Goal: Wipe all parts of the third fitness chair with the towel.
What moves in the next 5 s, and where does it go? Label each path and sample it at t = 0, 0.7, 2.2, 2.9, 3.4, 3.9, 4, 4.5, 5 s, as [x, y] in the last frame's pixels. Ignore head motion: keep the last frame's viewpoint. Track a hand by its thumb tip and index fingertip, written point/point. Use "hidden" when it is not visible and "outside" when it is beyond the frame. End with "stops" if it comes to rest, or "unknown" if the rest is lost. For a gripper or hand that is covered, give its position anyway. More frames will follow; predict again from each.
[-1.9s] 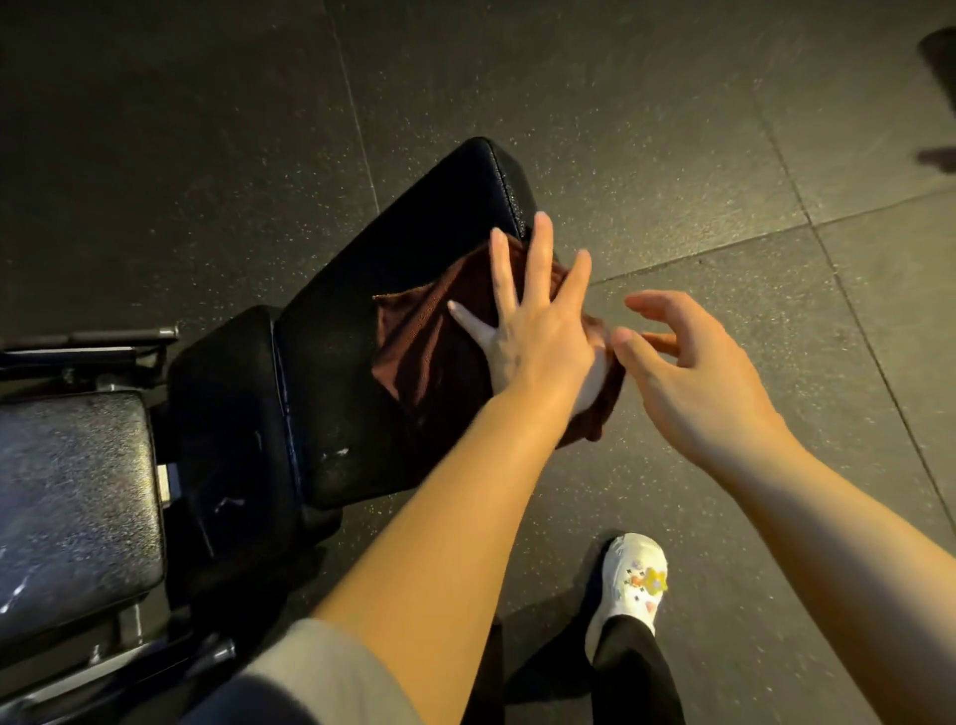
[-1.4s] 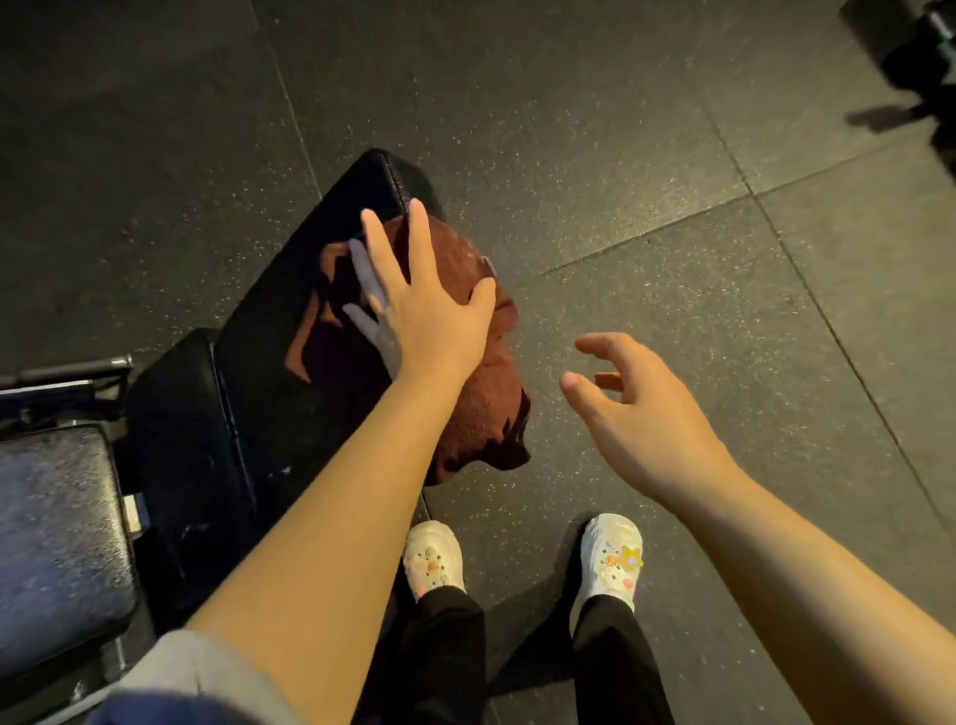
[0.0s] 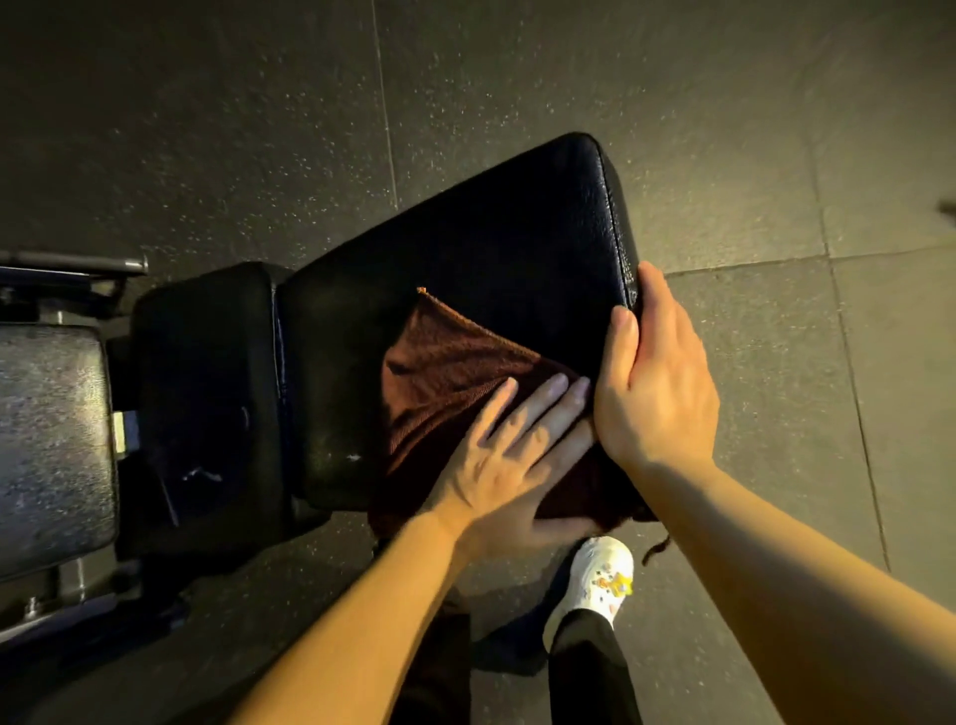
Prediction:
brown towel: [485, 426] [505, 412] [531, 457] [497, 476] [484, 507] [512, 384] [519, 378] [501, 404] [522, 377]
left hand: [595, 492]/[584, 400] [561, 455]/[586, 416] [579, 488]/[582, 402] [575, 490]/[580, 402] [529, 555]/[530, 409] [618, 333]/[649, 252] [624, 334]/[666, 254] [602, 363]/[636, 296] [641, 336]/[653, 246]
right hand: [623, 306]/[643, 259] [577, 317]/[566, 272] [577, 303]/[541, 264] [588, 455]/[564, 408] [581, 467]/[594, 390] [619, 470]/[662, 408] [607, 465]/[632, 406] [597, 483]/[612, 425] [609, 538]/[622, 487]

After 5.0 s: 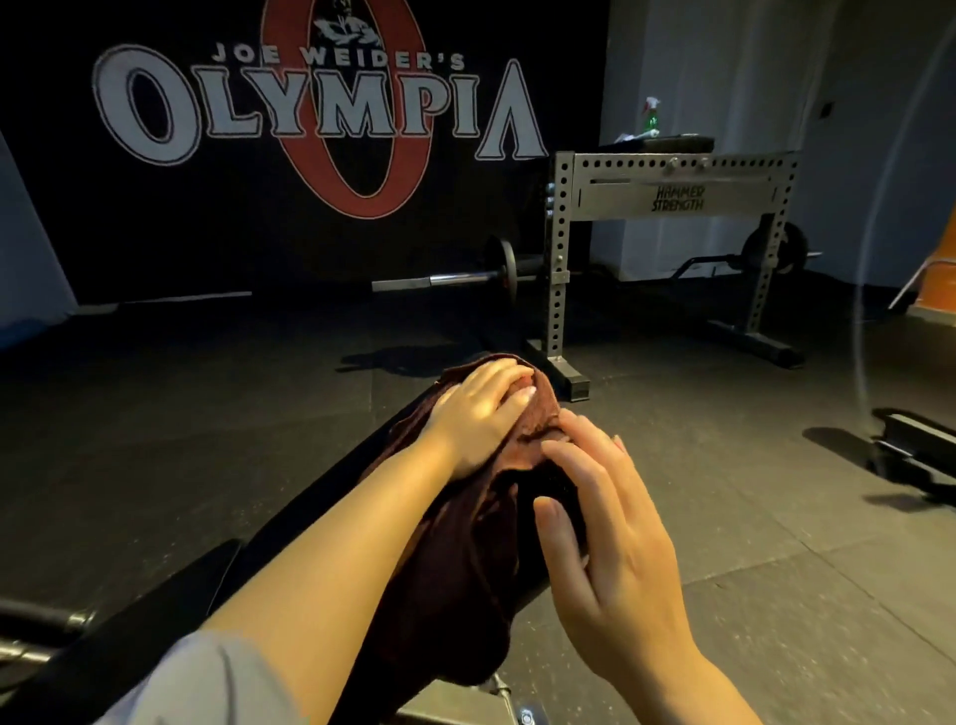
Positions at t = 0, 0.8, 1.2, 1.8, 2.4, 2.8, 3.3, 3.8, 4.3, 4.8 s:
brown towel: [471, 508] [477, 514] [492, 516] [519, 520] [475, 539] [415, 626] [424, 629] [515, 534] [487, 552] [456, 575]
left hand: [533, 390]/[533, 373] [581, 451]/[594, 433] unknown
right hand: [547, 491]/[540, 440] [617, 512]/[603, 460] unknown

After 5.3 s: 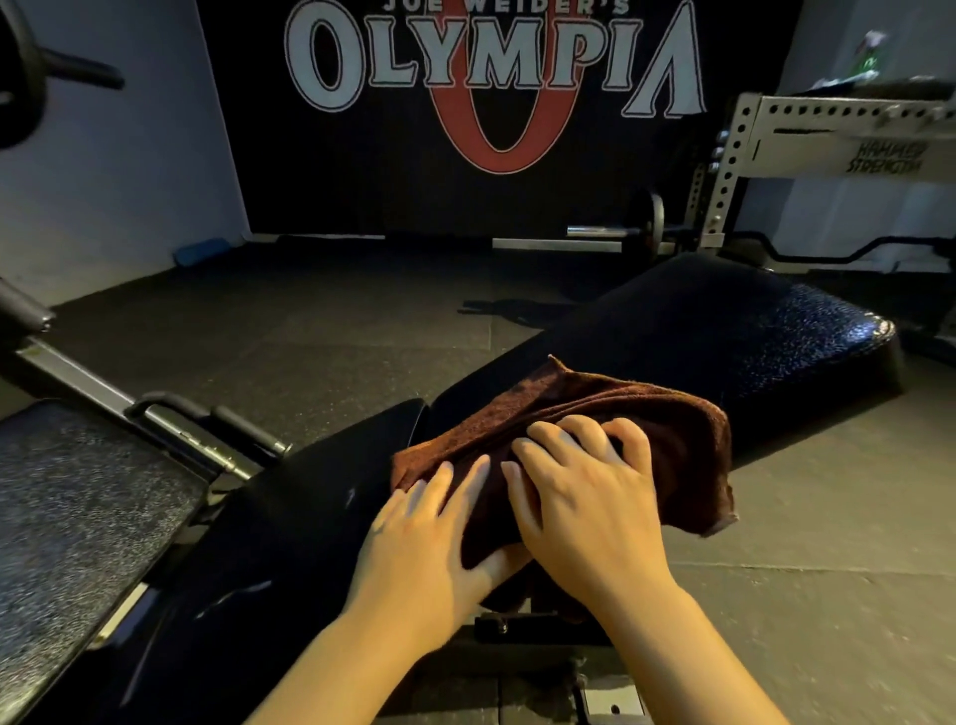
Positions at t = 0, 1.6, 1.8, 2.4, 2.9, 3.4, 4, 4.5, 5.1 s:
brown towel: [575, 456] [568, 477] [611, 444] [709, 391] [585, 451] [518, 483] [508, 488] [607, 431] [555, 471]
left hand: [521, 541]/[488, 435] [624, 493]/[603, 370] [685, 483]/[669, 339] [796, 400]/[775, 284] [582, 543]/[572, 405] [454, 578]/[403, 464] [411, 611]/[375, 535] [409, 599]/[379, 541] [370, 585]/[359, 545]
right hand: [517, 459]/[529, 466] [598, 428]/[605, 410] [671, 401]/[660, 384] [800, 335]/[757, 320] [605, 426]/[600, 417] [462, 511]/[503, 444] [451, 505]/[468, 430] [487, 436]/[510, 383] [474, 462]/[491, 409]

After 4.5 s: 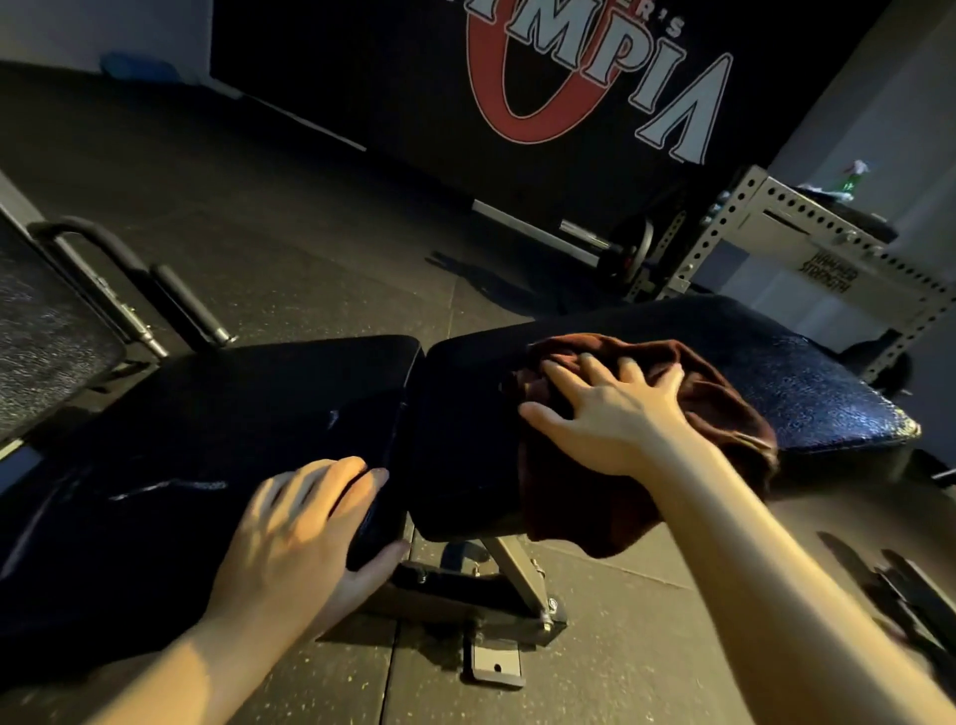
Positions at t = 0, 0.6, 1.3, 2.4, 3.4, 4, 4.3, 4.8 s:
brown towel: [635, 433] [578, 456] [531, 461] [761, 444] [611, 396] [647, 412] [608, 414] [740, 403]
left hand: [398, 539]/[369, 473] [367, 516]/[351, 472] [355, 509]/[353, 472] [540, 507]/[512, 466] [367, 514]/[355, 468] [375, 508]/[354, 483] [364, 524]/[354, 482] [374, 520]/[357, 482]
right hand: [522, 403]/[543, 357] [511, 426]/[522, 377] [397, 513]/[434, 407] [724, 515]/[704, 402] [567, 395]/[572, 356] [564, 406]/[577, 358] [581, 409]/[571, 370] [642, 409]/[640, 359]

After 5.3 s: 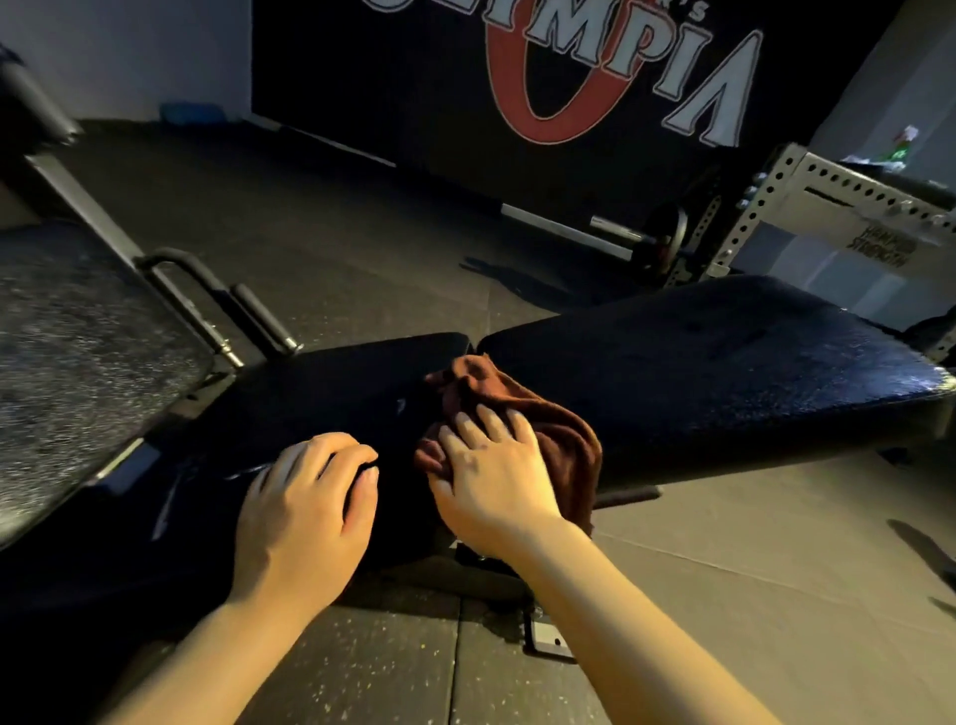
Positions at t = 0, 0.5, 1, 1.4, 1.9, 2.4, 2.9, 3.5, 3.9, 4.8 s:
brown towel: [511, 448] [404, 491] [421, 478] [416, 443] [405, 481] [400, 454] [398, 473] [406, 504] [406, 495] [410, 503]
left hand: [363, 467]/[363, 457] [339, 472]/[348, 465] [436, 445]/[430, 401] [444, 375]/[435, 354] [450, 454]/[437, 405] [457, 380]/[449, 357] [453, 434]/[444, 392] [478, 503]/[457, 428] [469, 496]/[456, 421] [463, 496]/[451, 435]
right hand: [427, 457]/[436, 416] [368, 561]/[356, 457] [508, 441]/[506, 430] [509, 418]/[515, 428] [505, 426]/[513, 435] [502, 415]/[512, 431] [501, 412]/[512, 420] [507, 410]/[514, 430] stops

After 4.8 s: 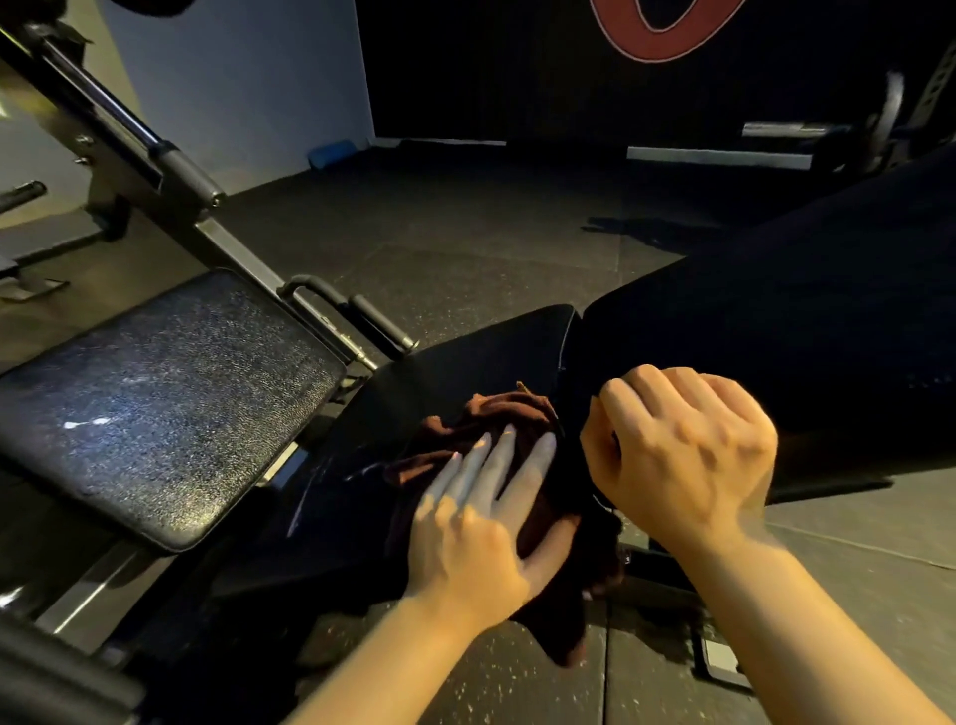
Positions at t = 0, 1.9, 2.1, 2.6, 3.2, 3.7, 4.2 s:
brown towel: [500, 516] [379, 529] [363, 542] [382, 523] [358, 542] [298, 547] [295, 552]
left hand: [565, 507]/[545, 431] [391, 597]/[386, 520] [294, 577]/[301, 543] [169, 649]/[132, 685] [164, 654]/[121, 707] [158, 653]/[155, 657] [143, 659]/[142, 671]
right hand: [606, 387]/[625, 420] [370, 494]/[373, 444] [330, 539]/[363, 483] [302, 516]/[342, 457] [317, 617]/[301, 512] [208, 615]/[237, 536] [242, 588]/[296, 504]

